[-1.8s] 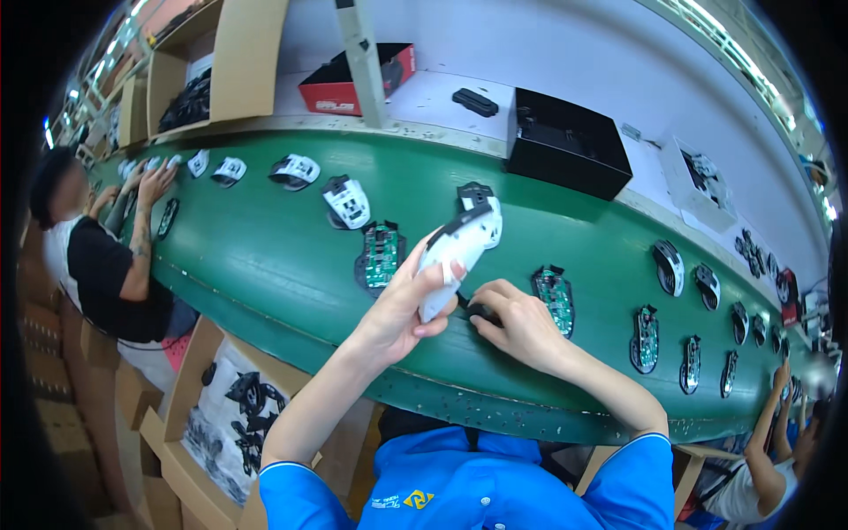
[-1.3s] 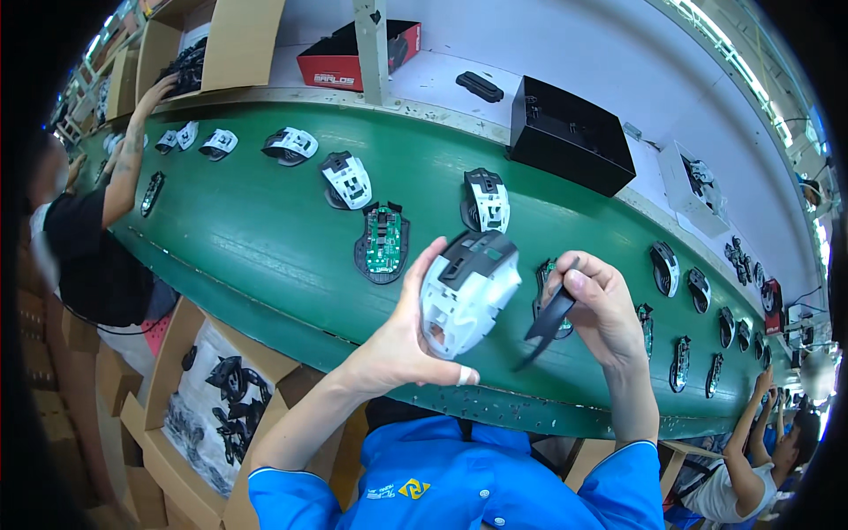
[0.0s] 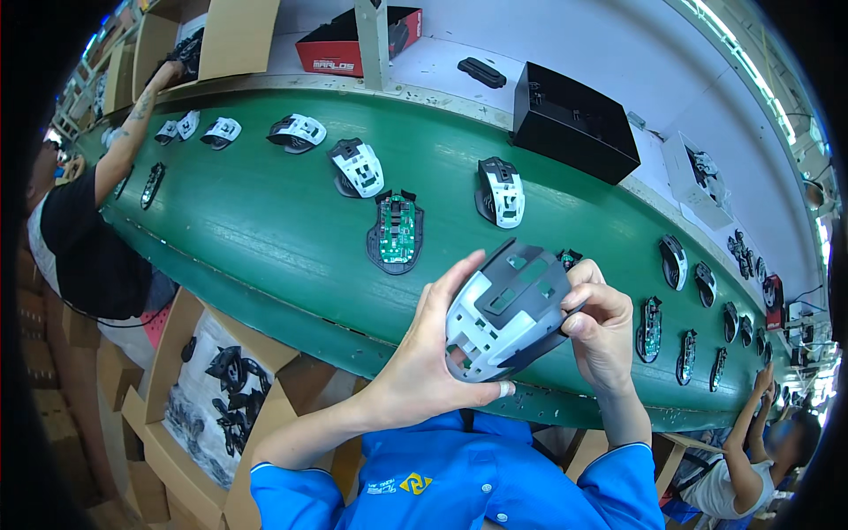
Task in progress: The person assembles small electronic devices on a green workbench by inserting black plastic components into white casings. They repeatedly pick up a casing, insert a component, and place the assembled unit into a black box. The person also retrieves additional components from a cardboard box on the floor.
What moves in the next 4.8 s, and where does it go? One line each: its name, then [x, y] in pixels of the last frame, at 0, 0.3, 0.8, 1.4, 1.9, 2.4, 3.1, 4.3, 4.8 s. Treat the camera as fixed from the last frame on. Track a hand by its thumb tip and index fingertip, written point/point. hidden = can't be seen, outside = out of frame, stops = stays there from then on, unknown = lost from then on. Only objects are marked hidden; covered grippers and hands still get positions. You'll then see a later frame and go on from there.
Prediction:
white and black mouse casing: [504, 313] [504, 322] [527, 344] [512, 336] [501, 341] [414, 283] [338, 238] [364, 254] [382, 277]
curved black side panel: [537, 350] [537, 357] [552, 381] [537, 369] [524, 378] hidden hidden hidden hidden
small black button insert: hidden hidden hidden hidden hidden hidden hidden [541, 232] [530, 246]
left hand: [508, 388]/[471, 254] [501, 395]/[476, 279] [511, 410]/[503, 301] [498, 406]/[492, 293] [493, 400]/[494, 303] [375, 290]/[424, 288] [286, 236]/[354, 233] [311, 237]/[386, 247] [326, 246]/[411, 266]
right hand: [556, 328]/[560, 305] [547, 340]/[574, 308] [583, 382]/[519, 268] [574, 358]/[514, 259] [533, 394]/[512, 278] [635, 134]/[631, 120] [592, 151]/[587, 144] [538, 223]/[535, 212] [538, 276]/[545, 250]

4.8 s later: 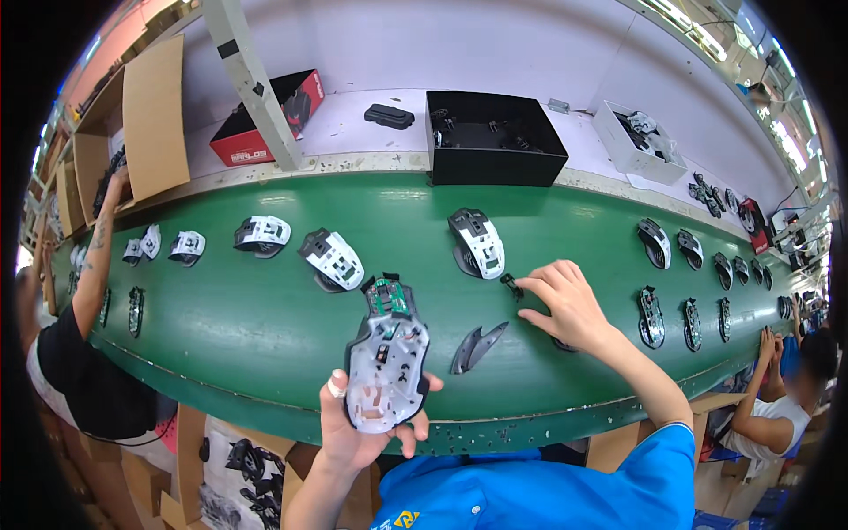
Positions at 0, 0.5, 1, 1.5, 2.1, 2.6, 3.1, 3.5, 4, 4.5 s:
white and black mouse casing: [387, 371] [430, 397] [457, 441] [464, 425] [448, 403] [448, 387] [449, 377] [448, 374] [504, 284] [540, 237]
small black button insert: [511, 285] [523, 316] [462, 434] [469, 410] [443, 389] [446, 378] [442, 383] [439, 383] hidden hidden
left hand: [326, 360]/[410, 350] [403, 384]/[451, 377] [455, 413]/[473, 411] [454, 416]/[465, 387] [439, 393]/[436, 364] [427, 383]/[432, 348] [428, 398]/[412, 337] [423, 398]/[409, 339] [408, 422]/[389, 318] [500, 251]/[477, 208]
right hand: [527, 309]/[526, 285] [546, 337]/[546, 320] [503, 430]/[486, 424] [502, 421]/[482, 391] [465, 427]/[485, 323] [453, 389]/[486, 311] [452, 389]/[481, 325] [445, 389]/[477, 327] [512, 288]/[519, 239] [527, 300]/[523, 276]

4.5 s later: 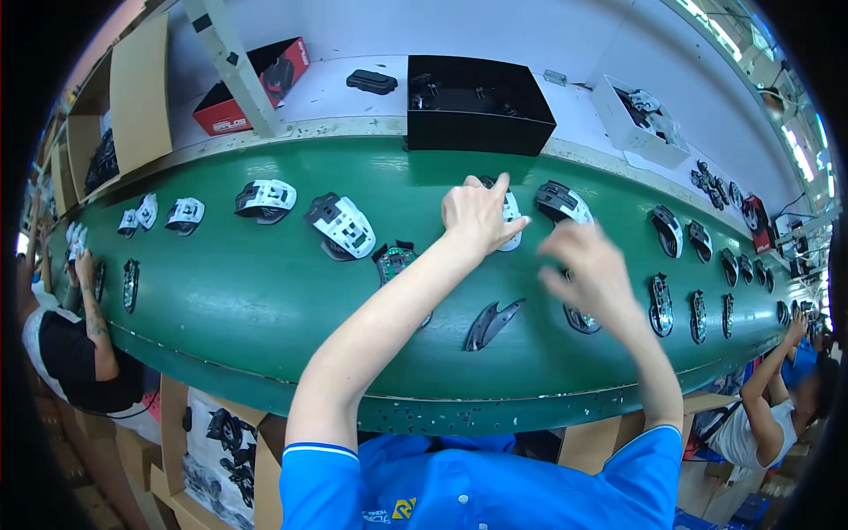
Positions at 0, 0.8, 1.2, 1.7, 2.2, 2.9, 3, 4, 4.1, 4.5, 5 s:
white and black mouse casing: [505, 215] [467, 221] [456, 329] [450, 350] [446, 354] [435, 358] [433, 358] [436, 387] [432, 388] [415, 368] [398, 361]
curved black side panel: [493, 323] [580, 331] [496, 378] [472, 409] [466, 409] [461, 408] [459, 408] [455, 439] [450, 439] [420, 414] hidden
left hand: [522, 222]/[500, 176] [471, 235]/[471, 218] [462, 373]/[441, 290] [450, 436]/[417, 287] [447, 435]/[414, 306] [432, 431]/[402, 316] [431, 430]/[400, 315] [430, 460]/[396, 342] [428, 460]/[392, 345] [413, 429]/[396, 323] [396, 416]/[387, 327]
right hand: [549, 276]/[548, 251] [616, 311]/[602, 301] [543, 345]/[526, 331] [505, 379]/[494, 358] [492, 399]/[491, 362] [484, 392]/[490, 280] [486, 396]/[490, 287] [505, 439]/[437, 304] [501, 438]/[434, 303] [453, 431]/[419, 294] [420, 428]/[395, 298]

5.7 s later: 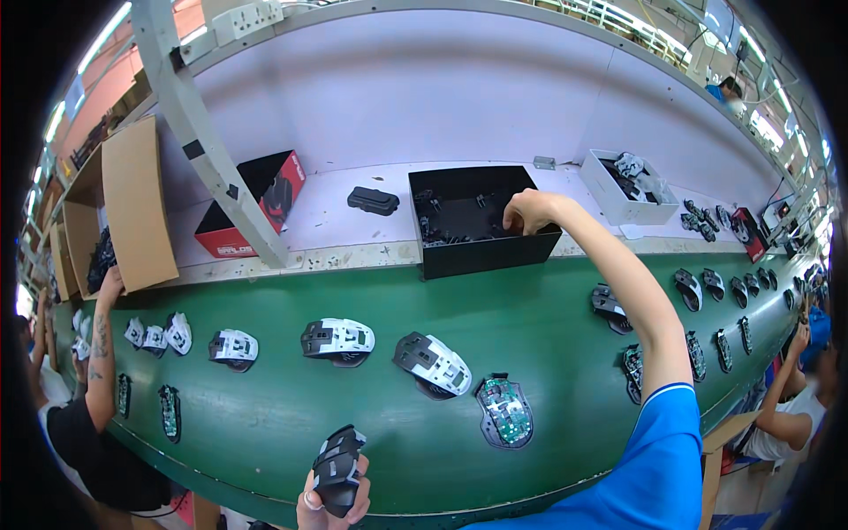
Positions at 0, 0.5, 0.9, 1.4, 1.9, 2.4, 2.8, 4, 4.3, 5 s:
white and black mouse casing: [339, 469] [337, 450] [354, 463] [380, 483] [408, 497] [454, 521] [457, 516] [453, 508] [448, 509] [420, 507]
small black button insert: hidden hidden [489, 219] [520, 338] [519, 400] [460, 522] [458, 509] [455, 496] [454, 494] [432, 491]
left hand: [300, 492]/[345, 455] [287, 449]/[347, 429] [301, 458]/[368, 438] [314, 467]/[391, 456] [360, 480]/[436, 464] [444, 520]/[471, 495] outside/[459, 482] [432, 521]/[445, 468] [429, 522]/[442, 467] [412, 507]/[407, 470]
right hand: [529, 233]/[512, 227] [516, 212]/[514, 214] [505, 203]/[499, 208] [548, 323]/[539, 315] [541, 411]/[534, 395] [499, 523]/[473, 526] [499, 520]/[471, 520] [490, 520]/[480, 513] [497, 516]/[464, 504] [432, 510]/[403, 456]

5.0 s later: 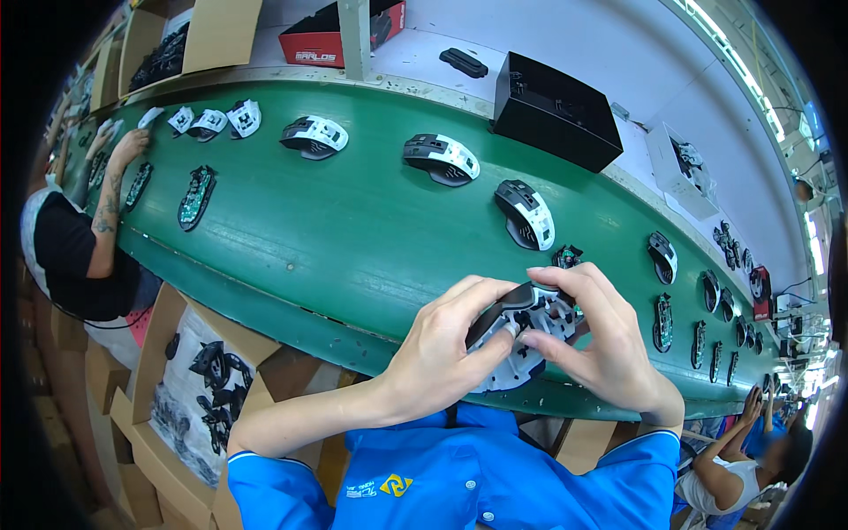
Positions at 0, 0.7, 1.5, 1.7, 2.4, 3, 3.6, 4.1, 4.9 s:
white and black mouse casing: [519, 334] [508, 315] [487, 299] [482, 295] [496, 300] [499, 295] [490, 293] [596, 221] [607, 231]
white and black mouse casing: [525, 215] [525, 215] [525, 215] [525, 215] [525, 215] [525, 215] [525, 215] [525, 215] [504, 207]
small black button insert: [521, 325] [504, 309] [483, 291] [478, 283] [491, 302] [482, 309] hidden hidden hidden
left hand: [506, 334]/[512, 293] [481, 320]/[501, 279] [466, 298]/[472, 263] [467, 287]/[468, 257] [464, 299]/[486, 252] [458, 314]/[467, 248] [458, 319]/[447, 232] [312, 293]/[304, 224] [465, 183]/[510, 183]
right hand: [529, 341]/[539, 269] [511, 324]/[518, 263] [493, 322]/[539, 209] [481, 331]/[541, 230] [484, 319]/[519, 240] [479, 314]/[520, 260] [477, 312]/[513, 249] [593, 240]/[595, 212] [518, 495]/[538, 494]

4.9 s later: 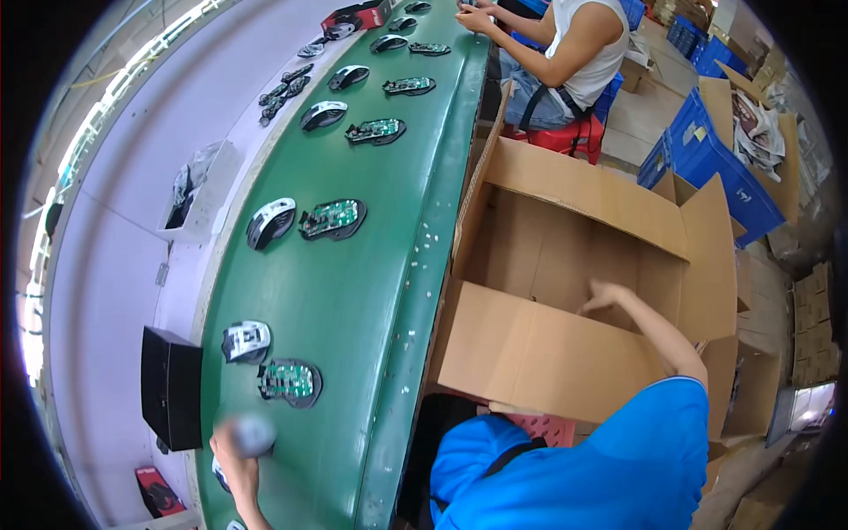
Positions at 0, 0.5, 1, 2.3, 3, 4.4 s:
white and black mouse casing: [248, 436] [249, 465] [249, 465] [249, 465] [249, 465] hidden
large empty cardboard box: [583, 282] [583, 282] [582, 282] [670, 391] [734, 346] [731, 517]
left hand: [243, 457]/[232, 422] [246, 494]/[214, 479] [391, 497]/[346, 466] [278, 449]/[254, 426] [241, 461]/[210, 442] [411, 322]/[395, 299]
right hand: [580, 315]/[584, 282] [506, 300]/[505, 286] [505, 350]/[513, 293] [576, 510]/[601, 486] [697, 412]/[703, 390] [742, 486]/[743, 490]

